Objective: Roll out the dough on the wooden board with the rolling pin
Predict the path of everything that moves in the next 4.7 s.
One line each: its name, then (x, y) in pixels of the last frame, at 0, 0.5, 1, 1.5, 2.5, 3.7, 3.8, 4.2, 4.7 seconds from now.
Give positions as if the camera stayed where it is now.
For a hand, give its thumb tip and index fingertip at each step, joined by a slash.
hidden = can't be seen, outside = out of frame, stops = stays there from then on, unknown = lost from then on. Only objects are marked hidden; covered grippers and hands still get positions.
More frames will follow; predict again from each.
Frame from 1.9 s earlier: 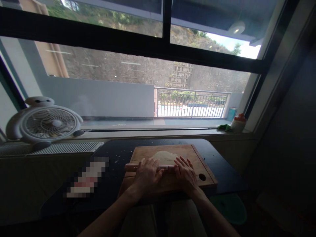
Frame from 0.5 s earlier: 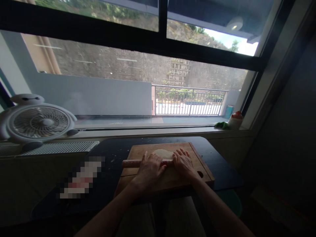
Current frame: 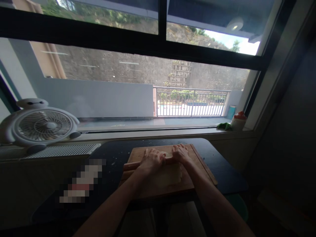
wooden rolling pin: (156, 162) (156, 168) (154, 158) (155, 162) (155, 159) (155, 165) (155, 167) (153, 179) (154, 169)
left hand: (165, 157)/(163, 158) (167, 168)/(167, 162) (161, 151)/(159, 155) (159, 163)/(158, 156) (160, 157)/(159, 156) (158, 160)/(157, 161) (158, 163)/(158, 163) (158, 174)/(159, 170) (159, 160)/(158, 162)
right hand: (174, 148)/(173, 150) (175, 162)/(173, 159) (170, 147)/(170, 151) (173, 155)/(173, 158) (168, 151)/(171, 153) (168, 158)/(169, 156) (169, 163)/(168, 161) (175, 175)/(172, 171) (174, 160)/(173, 163)

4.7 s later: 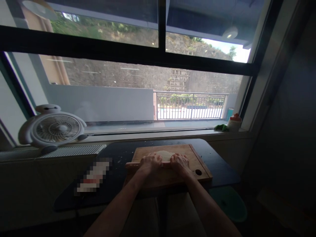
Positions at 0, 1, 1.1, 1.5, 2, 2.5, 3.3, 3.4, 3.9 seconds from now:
wooden rolling pin: (156, 165) (156, 166) (156, 166) (156, 161) (156, 167) (157, 163) (166, 169) (172, 169) (176, 167)
left hand: (161, 156)/(160, 158) (162, 160)/(161, 161) (162, 162)/(161, 162) (161, 152)/(158, 155) (163, 164)/(162, 158) (161, 156)/(160, 157) (155, 166)/(158, 159) (165, 161)/(167, 156) unknown
right hand: (174, 156)/(173, 160) (172, 158)/(172, 160) (172, 158)/(172, 160) (171, 151)/(172, 152) (173, 161)/(174, 156) (172, 155)/(171, 158) (183, 175)/(181, 172) (190, 178)/(187, 174) (193, 185)/(189, 173)

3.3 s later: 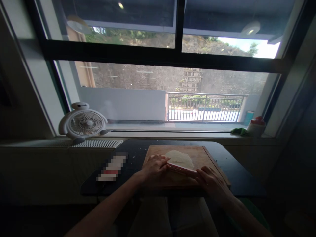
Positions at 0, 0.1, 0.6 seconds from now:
wooden rolling pin: (180, 169) (186, 171) (190, 168)
left hand: (169, 165)/(171, 158) (178, 161)/(180, 156) unknown
right hand: (198, 178)/(195, 174) (205, 182)/(202, 178) (209, 190)/(204, 177)

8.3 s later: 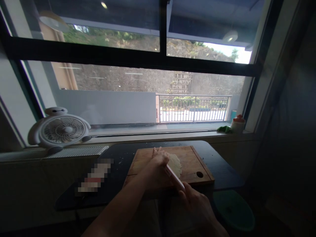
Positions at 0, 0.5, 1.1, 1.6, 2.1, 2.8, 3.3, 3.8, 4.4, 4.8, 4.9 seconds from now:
wooden rolling pin: (170, 172) (165, 173) (168, 174) (163, 175) (171, 175) (169, 164) (169, 166) (167, 161) (167, 172) (166, 165) (166, 166)
right hand: (183, 191)/(180, 184) (178, 195)/(175, 190) (182, 195)/(179, 188) (177, 197)/(175, 196) (183, 194)/(181, 187) (185, 166)/(185, 165) (185, 166)/(183, 165) (177, 158)/(178, 158) (178, 168)/(180, 163) (174, 155)/(176, 159) (176, 158)/(177, 161)

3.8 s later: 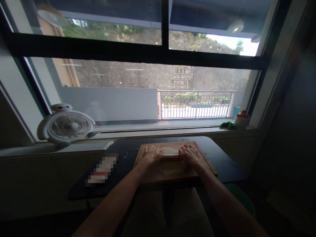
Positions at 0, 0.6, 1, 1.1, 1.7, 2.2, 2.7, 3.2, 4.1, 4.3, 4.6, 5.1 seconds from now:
wooden rolling pin: (170, 156) (170, 166) (169, 159) (169, 160) (168, 160) (170, 166) (169, 159) (170, 167) (170, 166) (169, 169) (167, 159) (167, 156)
left hand: (163, 151)/(162, 151) (163, 165)/(161, 162) (162, 153)/(160, 152) (163, 156)/(161, 157) (163, 153)/(161, 154) (164, 165)/(163, 161) (163, 152)/(162, 153) (163, 166)/(162, 161) (163, 165)/(161, 164) (162, 170)/(160, 164) (161, 151)/(158, 155) (150, 149)/(150, 154)
right hand: (180, 152)/(181, 153) (182, 163)/(183, 157) (177, 150)/(179, 154) (179, 153)/(180, 156) (178, 151)/(180, 156) (183, 163)/(180, 161) (179, 150)/(179, 155) (182, 164)/(181, 166) (181, 161)/(181, 159) (181, 168)/(182, 159) (176, 150)/(178, 152) (178, 160)/(179, 158)

